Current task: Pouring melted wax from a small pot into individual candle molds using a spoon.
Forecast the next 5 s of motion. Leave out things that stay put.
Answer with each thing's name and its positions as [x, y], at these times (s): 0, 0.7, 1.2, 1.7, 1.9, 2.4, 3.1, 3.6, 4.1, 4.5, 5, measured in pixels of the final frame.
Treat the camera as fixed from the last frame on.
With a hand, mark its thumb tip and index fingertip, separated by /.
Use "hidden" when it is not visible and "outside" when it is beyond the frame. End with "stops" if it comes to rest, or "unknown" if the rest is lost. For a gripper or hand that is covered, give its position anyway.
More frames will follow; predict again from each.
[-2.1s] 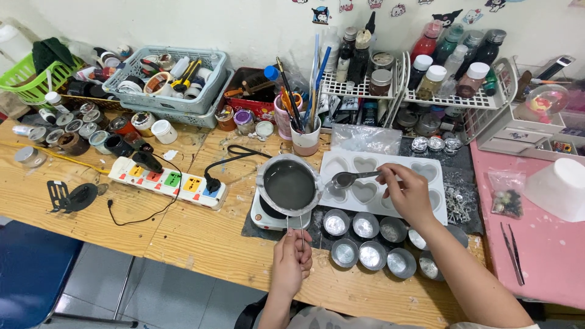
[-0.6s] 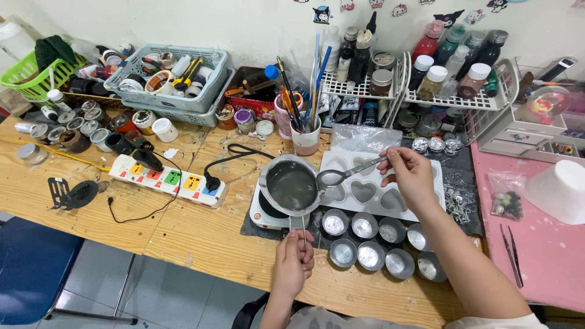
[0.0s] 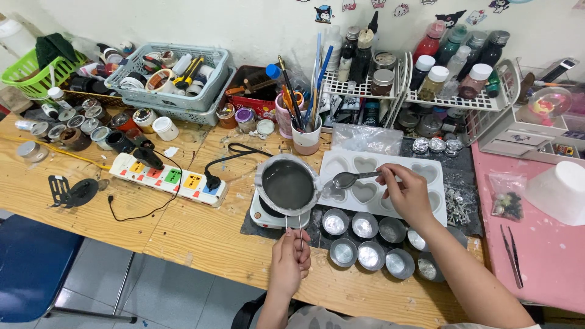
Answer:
small metal melting pot with wire handle: [288, 186] [300, 177] [308, 172] [305, 171] [300, 172] [295, 174] [299, 174] [302, 173] [297, 178] stops
metal spoon: [358, 176] [353, 157] [338, 173] [342, 161] [352, 154] [360, 153] [338, 159] [329, 180] [346, 161] [360, 155] [363, 154]
left hand: [288, 229]/[306, 240] [300, 221]/[317, 233] [307, 215]/[325, 226] [305, 214]/[322, 224] [302, 214]/[318, 224] [297, 218]/[314, 227] [301, 218]/[317, 227] [303, 218]/[321, 227] [300, 222]/[316, 231] stops
right hand: [385, 171]/[378, 169] [396, 153]/[387, 149] [365, 151]/[356, 155] [379, 138]/[370, 143] [390, 131]/[381, 136] [384, 141]/[379, 143] [369, 153]/[361, 151] [358, 160]/[349, 164] [385, 141]/[375, 145] [385, 146]/[378, 146] [391, 149]/[385, 148]

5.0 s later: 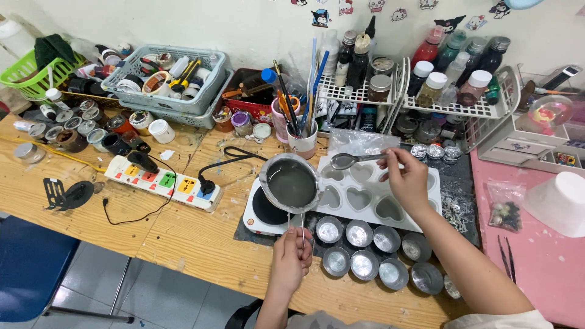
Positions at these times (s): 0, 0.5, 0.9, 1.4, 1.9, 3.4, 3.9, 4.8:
small metal melting pot with wire handle: [291, 184] [312, 189] [330, 194] [333, 194] [296, 193] [326, 192] [309, 188] [312, 187]
metal spoon: [359, 159] [378, 169] [366, 196] [366, 200] [367, 181] [356, 200] [380, 188] [371, 175]
left hand: [292, 228]/[309, 238] [307, 234]/[324, 249] [320, 239]/[335, 254] [322, 239]/[338, 256] [294, 241]/[311, 253] [318, 238]/[334, 252] [306, 236]/[322, 249] [306, 231]/[323, 246]
right hand: [388, 154]/[382, 153] [431, 166]/[419, 165] [398, 203]/[390, 197] [410, 184]/[399, 187] [415, 169]/[404, 170] [394, 189]/[385, 189] [428, 175]/[416, 176] [417, 176]/[406, 173]

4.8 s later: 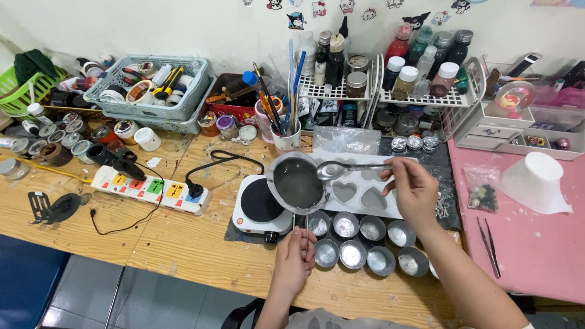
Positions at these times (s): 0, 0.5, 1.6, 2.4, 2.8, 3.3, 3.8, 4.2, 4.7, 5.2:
small metal melting pot with wire handle: [298, 184] [299, 182] [277, 185] [313, 182] [303, 182] [299, 182] [316, 183] [332, 184] [323, 183] [320, 183]
metal spoon: [353, 167] [329, 179] [344, 152] [343, 183] [359, 168] [371, 156] [368, 169] [362, 192] [392, 172] [400, 162]
left hand: [295, 228]/[312, 241] [296, 226]/[315, 238] [279, 230]/[296, 240] [307, 225]/[324, 239] [302, 226]/[318, 238] [296, 226]/[313, 238] [311, 225]/[328, 240] [325, 229]/[340, 243] [317, 225]/[333, 240] [314, 226]/[330, 240]
right hand: [396, 165]/[386, 163] [363, 158]/[355, 162] [364, 150]/[359, 147] [378, 166]/[368, 169] [398, 153]/[389, 156] [394, 154]/[388, 152] [410, 167]/[401, 164] [400, 180]/[391, 180] [438, 161]/[427, 163] [425, 165]/[420, 160]

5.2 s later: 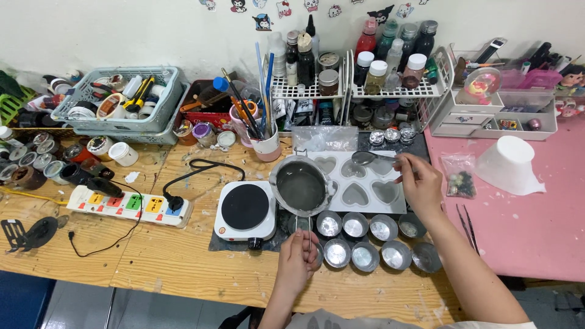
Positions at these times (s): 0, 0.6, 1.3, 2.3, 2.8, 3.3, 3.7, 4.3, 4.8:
small metal melting pot with wire handle: [301, 186] [301, 194] [302, 213] [272, 217] [251, 217] [252, 218] [263, 218] [266, 218] [245, 217]
metal spoon: [378, 158] [385, 165] [330, 223] [315, 214] [330, 215] [323, 216] [294, 216] [301, 217] [327, 213]
left hand: [298, 230]/[315, 242] [298, 240]/[314, 254] [292, 263]/[310, 279] [268, 267]/[285, 280] [248, 269]/[268, 280] [249, 269]/[269, 281] [259, 269]/[278, 282] [260, 269]/[280, 283] [243, 268]/[264, 278]
right hand: [402, 160]/[398, 155] [433, 163]/[422, 163] [361, 213]/[353, 212] [354, 194]/[346, 196] [366, 202]/[359, 203] [352, 218]/[347, 213] [325, 220]/[320, 216] [338, 197]/[331, 200] [366, 196]/[358, 198]

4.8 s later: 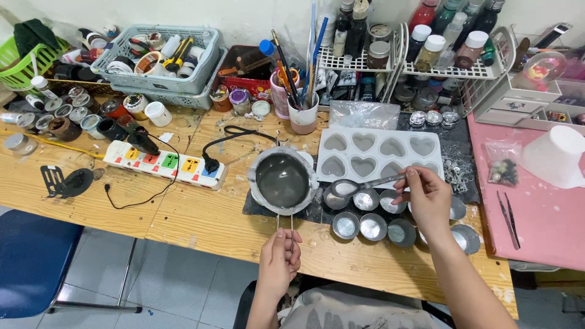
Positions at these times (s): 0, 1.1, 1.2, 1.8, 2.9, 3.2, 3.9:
small metal melting pot with wire handle: [283, 181] [306, 181] [315, 183] [333, 183] [314, 179] [314, 180] [334, 184]
metal spoon: [366, 185] [368, 179] [363, 181] [363, 193] [394, 191] [391, 192] [375, 179]
left hand: [280, 230]/[298, 241] [298, 230]/[315, 244] [305, 230]/[322, 245] [320, 229]/[336, 247] [304, 226]/[321, 241] [304, 227]/[321, 242] [318, 228]/[334, 248]
right hand: [410, 170]/[399, 173] [420, 185]/[409, 181] [401, 189]/[393, 184] [406, 178]/[395, 180] [435, 185]/[427, 185] [421, 196]/[415, 193] [406, 191]/[400, 185]

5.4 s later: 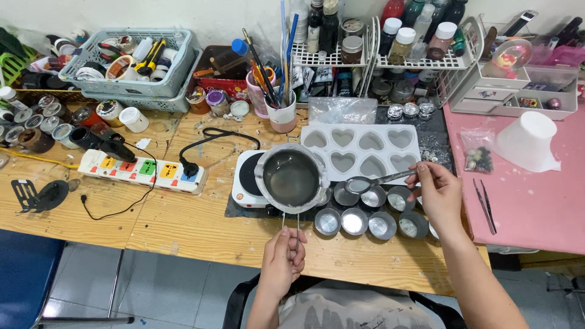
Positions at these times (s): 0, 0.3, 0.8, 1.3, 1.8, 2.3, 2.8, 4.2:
small metal melting pot with wire handle: [292, 178] [292, 180] [309, 183] [331, 181] [329, 179] stops
metal spoon: [379, 180] [377, 182] [378, 168] [358, 187] [384, 181] [406, 188] [409, 179] [403, 186]
left hand: [284, 228]/[303, 242] [283, 229]/[303, 244] [297, 229]/[314, 247] [318, 228]/[333, 245] [317, 223]/[332, 241] [314, 222]/[330, 237] stops
right hand: [420, 166]/[410, 168] [407, 178]/[401, 176] [430, 171]/[420, 167] [396, 174]/[388, 174] [434, 165]/[423, 168] [445, 183]/[437, 183] [451, 188]/[443, 186] [456, 178]/[444, 179]

